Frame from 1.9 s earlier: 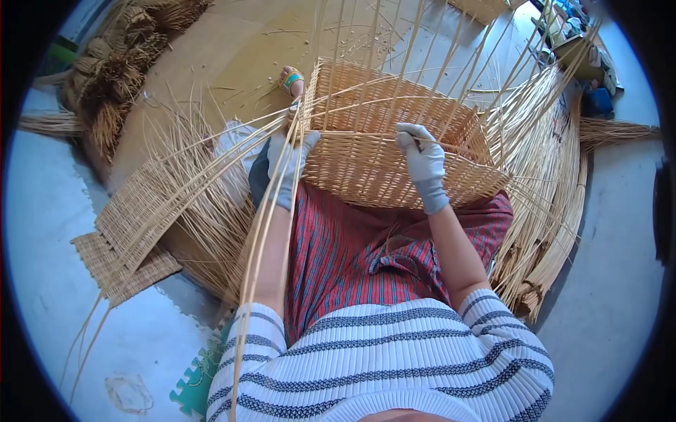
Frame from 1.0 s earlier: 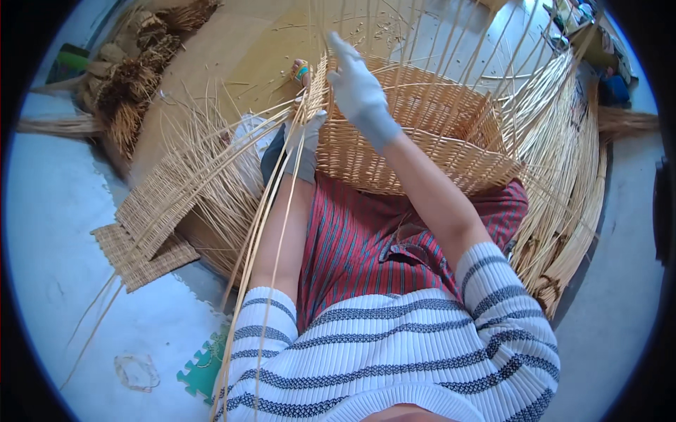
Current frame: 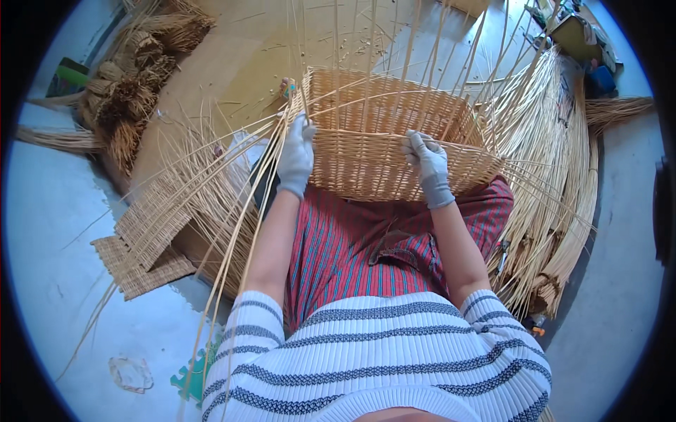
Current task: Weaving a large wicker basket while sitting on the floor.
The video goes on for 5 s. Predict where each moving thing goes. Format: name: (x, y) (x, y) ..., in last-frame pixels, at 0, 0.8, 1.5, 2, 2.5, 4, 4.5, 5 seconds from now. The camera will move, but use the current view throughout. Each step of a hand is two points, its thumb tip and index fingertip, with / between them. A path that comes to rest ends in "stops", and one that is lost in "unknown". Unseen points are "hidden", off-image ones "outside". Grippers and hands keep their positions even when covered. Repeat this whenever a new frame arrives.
left hand: (305, 127)/(304, 119) (378, 153)/(396, 127) (451, 161)/(474, 146) (369, 160)/(373, 152) (287, 142)/(281, 141) (327, 120)/(324, 125) (366, 151)/(372, 120) (353, 142)/(375, 126)
right hand: (411, 135)/(405, 134) (421, 99)/(422, 83) (517, 162)/(527, 159) (406, 166)/(401, 153) (304, 79)/(352, 97) (352, 74)/(357, 48) (390, 77)/(408, 45) (395, 142)/(384, 116)

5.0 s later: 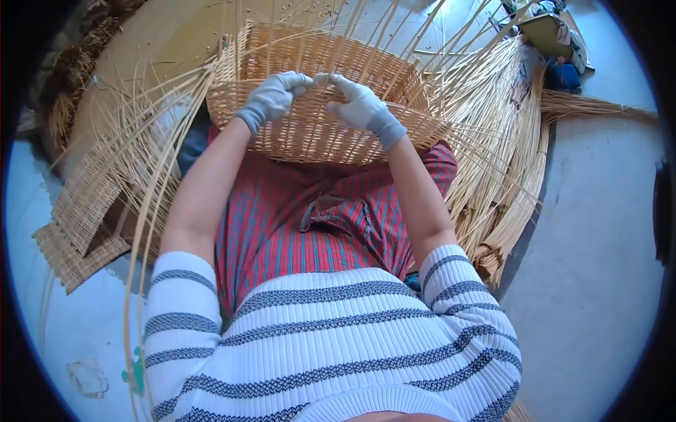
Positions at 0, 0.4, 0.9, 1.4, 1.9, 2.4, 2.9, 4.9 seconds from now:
large wicker basket: (322, 95) (330, 98) (332, 97) (324, 97) (302, 91) (287, 90) (300, 85) (329, 91)
left hand: (290, 98)/(316, 83) (325, 89)/(333, 69) (366, 90)/(363, 69) (389, 119)/(414, 104) (188, 92)/(185, 93) (187, 101)/(201, 80) (226, 87)/(232, 72) (288, 78)/(282, 71)
right hand: (336, 99)/(327, 71) (361, 126)/(369, 112) (440, 115)/(446, 110) (468, 156)/(474, 147) (278, 151)/(270, 142) (182, 156)/(183, 148) (285, 134)/(279, 136) (370, 82)/(367, 80)

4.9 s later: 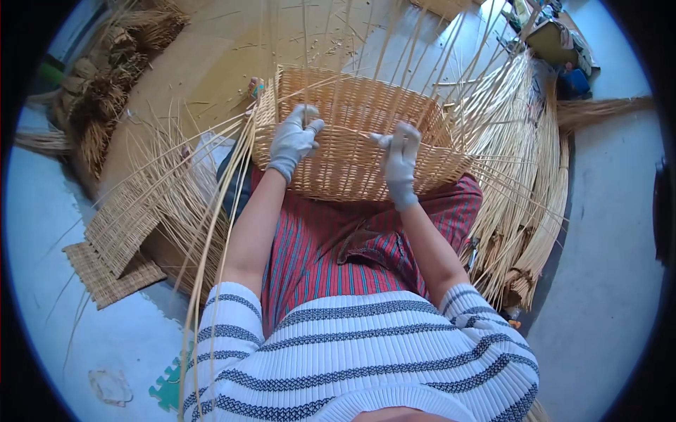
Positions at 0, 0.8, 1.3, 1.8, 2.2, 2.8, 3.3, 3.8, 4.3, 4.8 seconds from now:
large wicker basket: (357, 132) (356, 137) (372, 139) (352, 137) (355, 135) (353, 135) (358, 135) (355, 134) (351, 130) (348, 132)
left hand: (319, 121)/(312, 115) (392, 153)/(412, 131) (436, 159)/(453, 145) (320, 155)/(314, 144) (243, 142)/(242, 129) (242, 155)/(244, 130) (207, 150)/(219, 147) (297, 154)/(290, 110) (293, 148)/(296, 120) (331, 156)/(340, 125)
right hand: (394, 122)/(391, 119) (434, 114)/(445, 100) (479, 133)/(495, 124) (471, 153)/(477, 145) (248, 205)/(223, 191) (216, 200)/(193, 189) (284, 146)/(273, 128) (313, 60)/(309, 33) (314, 109)/(315, 107) (380, 108)/(389, 89)

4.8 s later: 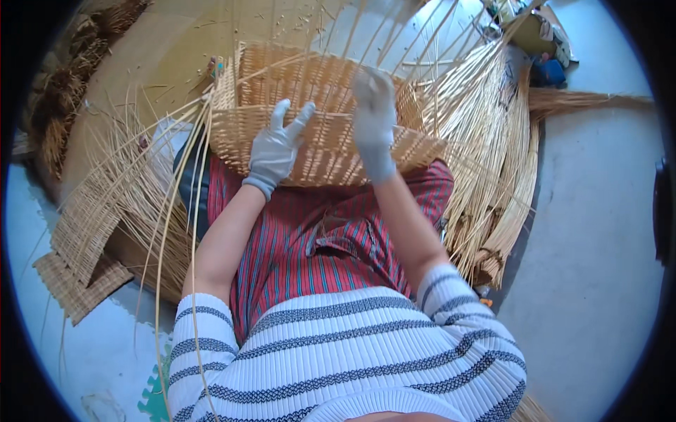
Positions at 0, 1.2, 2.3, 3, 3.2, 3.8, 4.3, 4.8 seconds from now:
large wicker basket: (319, 114) (333, 117) (276, 111) (286, 113) (303, 107) (327, 109) (335, 114) (337, 119)
left hand: (298, 139)/(310, 106) (394, 139)/(414, 125) (229, 110)/(226, 84) (226, 94)/(219, 83) (248, 118)/(238, 107) (292, 129)/(307, 102) (359, 140)/(387, 119) (413, 146)/(432, 132)
right hand: (354, 89)/(365, 70) (471, 169)/(473, 160) (309, 127)/(303, 118) (282, 107)/(282, 82) (271, 99)/(271, 73) (368, 113)/(384, 100) (415, 122)/(427, 113) (456, 137)/(473, 131)

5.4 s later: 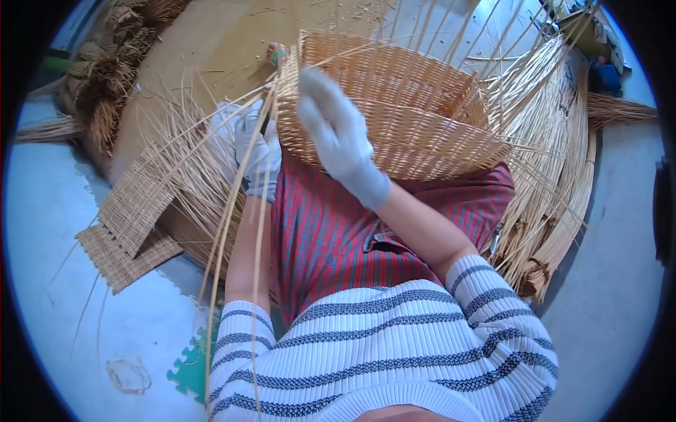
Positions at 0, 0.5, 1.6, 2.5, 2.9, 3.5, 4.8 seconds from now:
large wicker basket: (389, 105) (385, 110) (387, 107) (390, 104) (393, 106) (384, 106) (359, 106)
left hand: (280, 123)/(271, 105) (279, 108)/(273, 84) (282, 110)/(276, 98) (334, 120)/(321, 82) (332, 118)/(327, 84) (401, 126)/(431, 104) (262, 109)/(261, 102)
right hand: (310, 100)/(316, 75) (305, 47)/(330, 44) (336, 75)/(324, 82) (373, 114)/(374, 83) (420, 87)/(419, 83) (460, 100)/(473, 83) (271, 163)/(256, 144)

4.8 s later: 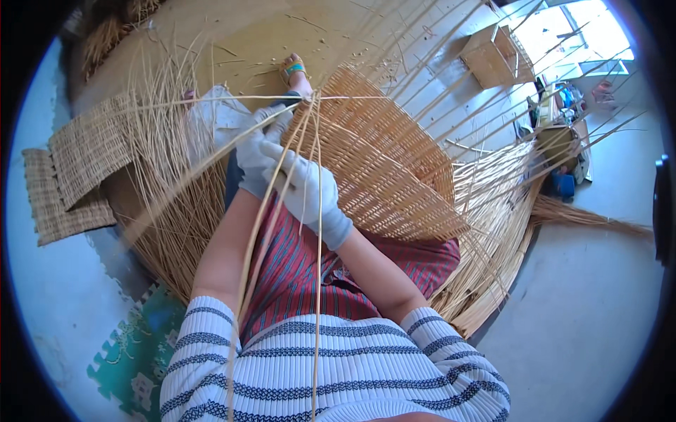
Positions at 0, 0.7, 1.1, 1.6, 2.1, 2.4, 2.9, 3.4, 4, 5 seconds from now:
large wicker basket: (375, 158) (379, 154) (376, 153) (381, 159) (382, 163) (385, 161) (390, 160) (387, 159) (386, 157) (395, 174)
left hand: (287, 119)/(288, 111) (316, 111)/(314, 94) (322, 130)/(309, 119) (377, 178)/(403, 161) (411, 199)/(438, 187) (389, 183)/(396, 174) (291, 128)/(279, 117) (292, 115)/(295, 106) (292, 116)/(295, 104) (299, 188)/(301, 176)
right hand: (277, 176)/(273, 151) (379, 102)/(388, 83) (400, 166)/(403, 160) (426, 178)/(434, 171) (459, 189)/(476, 180) (435, 211)/(445, 193) (264, 178)/(255, 147) (312, 122)/(323, 106) (319, 108)/(322, 104) (253, 236)/(254, 242)

